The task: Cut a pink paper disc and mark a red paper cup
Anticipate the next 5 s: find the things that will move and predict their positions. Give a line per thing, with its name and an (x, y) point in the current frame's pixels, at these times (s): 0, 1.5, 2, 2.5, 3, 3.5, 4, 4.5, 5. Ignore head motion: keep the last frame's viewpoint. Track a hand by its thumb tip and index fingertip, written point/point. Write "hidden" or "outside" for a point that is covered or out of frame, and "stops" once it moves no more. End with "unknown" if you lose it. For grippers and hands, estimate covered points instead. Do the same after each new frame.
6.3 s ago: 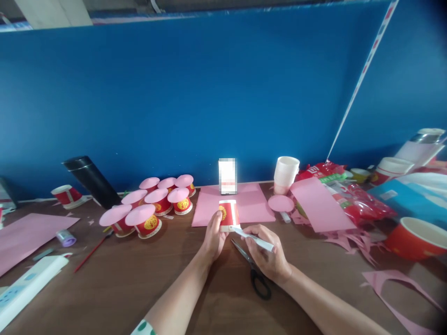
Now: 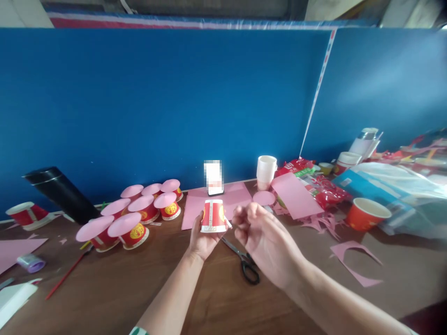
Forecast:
red paper cup with white seam: (214, 216) (221, 220) (207, 209) (209, 210) (212, 209) (215, 210) stops
white marker pen: hidden (236, 216) (231, 210) (239, 222) (242, 225) (240, 231) stops
left hand: (204, 211)/(219, 207) (212, 212)/(223, 212) (198, 210)/(205, 204) (201, 210)/(209, 205) (205, 210)/(210, 205) (208, 211)/(214, 208) stops
right hand: (254, 220)/(249, 230) (232, 221)/(230, 215) (239, 219)/(234, 212) (238, 228)/(238, 225) (239, 227)/(233, 220) (234, 232)/(231, 228) (235, 230)/(231, 226) stops

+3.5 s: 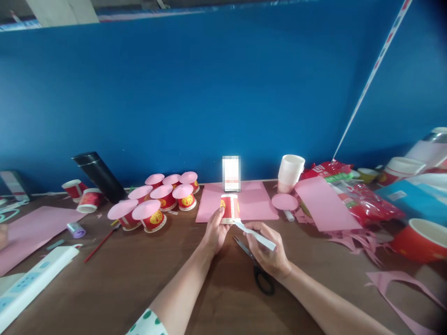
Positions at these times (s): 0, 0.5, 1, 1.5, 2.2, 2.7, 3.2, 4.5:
white marker pen: (256, 235) (256, 234) (255, 233) (257, 233) (260, 230) (258, 230) (260, 230) (263, 221)
right hand: (249, 236)/(246, 231) (250, 234)/(246, 228) (249, 233)/(245, 228) (251, 232)/(247, 228) (254, 230)/(251, 223) (253, 231)/(249, 226) (254, 229)/(250, 224) (257, 220)/(255, 210)

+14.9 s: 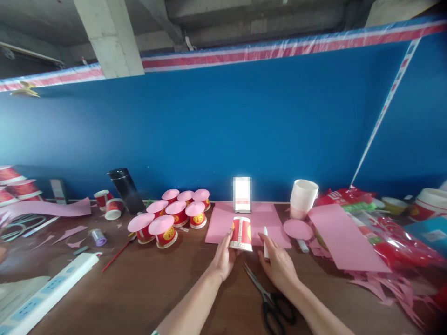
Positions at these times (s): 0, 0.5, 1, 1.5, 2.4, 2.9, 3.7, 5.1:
white marker pen: (265, 243) (271, 241) (319, 259) (321, 254) (314, 259) (273, 250) stops
right hand: (264, 250)/(259, 235) (266, 243)/(264, 231) (305, 252)/(299, 243) (307, 248)/(299, 242) (298, 251)/(292, 244) (272, 255)/(264, 242) stops

